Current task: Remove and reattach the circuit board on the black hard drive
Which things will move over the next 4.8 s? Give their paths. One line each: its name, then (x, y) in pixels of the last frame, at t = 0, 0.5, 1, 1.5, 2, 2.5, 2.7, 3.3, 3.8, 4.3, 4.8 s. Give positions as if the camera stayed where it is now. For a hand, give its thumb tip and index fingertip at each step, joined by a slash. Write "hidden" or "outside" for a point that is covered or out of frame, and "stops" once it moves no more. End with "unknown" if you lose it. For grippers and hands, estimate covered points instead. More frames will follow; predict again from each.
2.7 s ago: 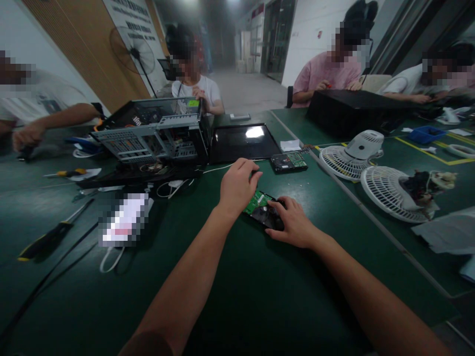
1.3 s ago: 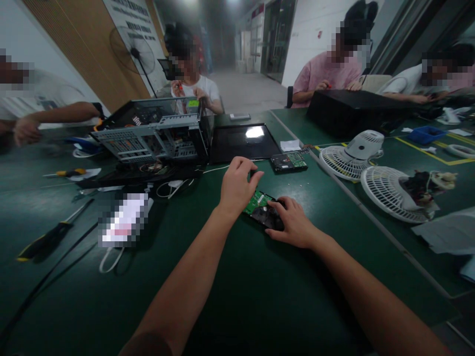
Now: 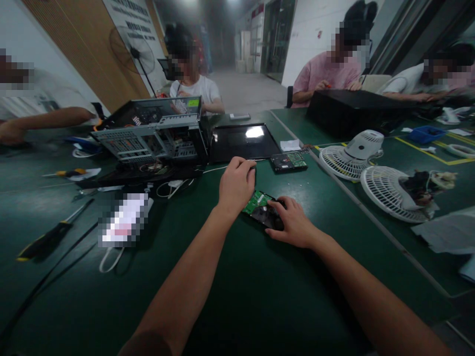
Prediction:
small black precision screwdriver: (252, 174) (252, 174) (252, 173) (251, 175) (256, 179) (255, 178) (254, 178) (256, 177) (256, 176) (255, 178) (264, 183)
left hand: (254, 170)/(257, 165) (261, 173)/(257, 169) (253, 172)/(257, 168) (258, 173)/(257, 169) (255, 173)/(262, 167) (263, 174)/(267, 173) (257, 172)/(267, 169) (259, 172)/(266, 167) (258, 171)/(264, 164) (258, 171)/(264, 165) (268, 179)/(275, 174)
right hand: (268, 230)/(268, 203) (268, 229)/(268, 203) (268, 230)/(268, 203) (268, 229)/(268, 203) (268, 229)/(268, 202) (268, 230)/(268, 202) (268, 230)/(268, 203) (269, 229)/(267, 203) (292, 206)/(288, 187) (301, 191)/(300, 188) (304, 192)/(304, 191)

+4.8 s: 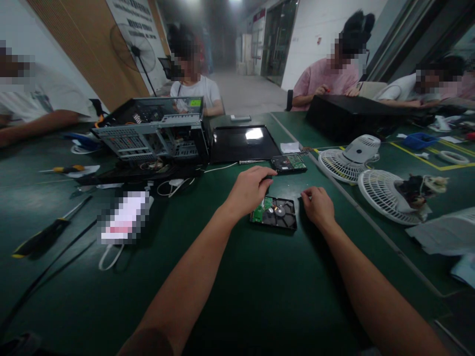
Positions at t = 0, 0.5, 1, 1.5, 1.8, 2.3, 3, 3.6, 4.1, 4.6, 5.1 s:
small black precision screwdriver: (266, 184) (266, 185) (266, 185) (258, 180) (258, 181) (258, 180) (235, 183) (237, 187) (239, 185) (245, 186) (244, 186)
left hand: (271, 180)/(278, 175) (270, 181)/(278, 178) (269, 181)/(278, 176) (259, 171)/(267, 167) (259, 171)/(268, 167) (258, 173)/(266, 169) (235, 177)/(245, 172) (239, 179)/(248, 175) (241, 178)/(250, 174) (247, 179)/(256, 175) (246, 178)/(255, 175)
right hand: (304, 194)/(304, 193) (306, 195)/(304, 197) (279, 197)/(278, 196) (262, 196)/(259, 197) (262, 197)/(261, 197) (271, 200)/(267, 199) (262, 196)/(262, 197) (262, 196)/(261, 195) (260, 197)/(260, 196) (270, 200)/(267, 197) (262, 196)/(261, 197)

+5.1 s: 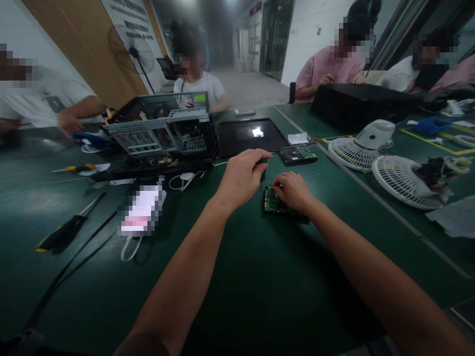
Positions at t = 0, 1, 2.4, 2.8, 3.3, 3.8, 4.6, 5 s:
black hard drive with green circuit board: (284, 206) (285, 201) (280, 199) (282, 197) (285, 195) (278, 191) stops
left hand: (265, 164)/(274, 160) (265, 163)/(273, 159) (267, 167)/(274, 161) (269, 170)/(277, 159) (272, 170)/(280, 162) (270, 171)/(275, 163) (265, 169)/(276, 160) (273, 172)/(272, 163)
right hand: (276, 186)/(275, 187) (284, 192)/(303, 187) (276, 220)/(275, 193) (282, 220)/(275, 195) (280, 217)/(275, 201) (284, 212)/(271, 198) (279, 210)/(270, 199) (279, 210)/(270, 198)

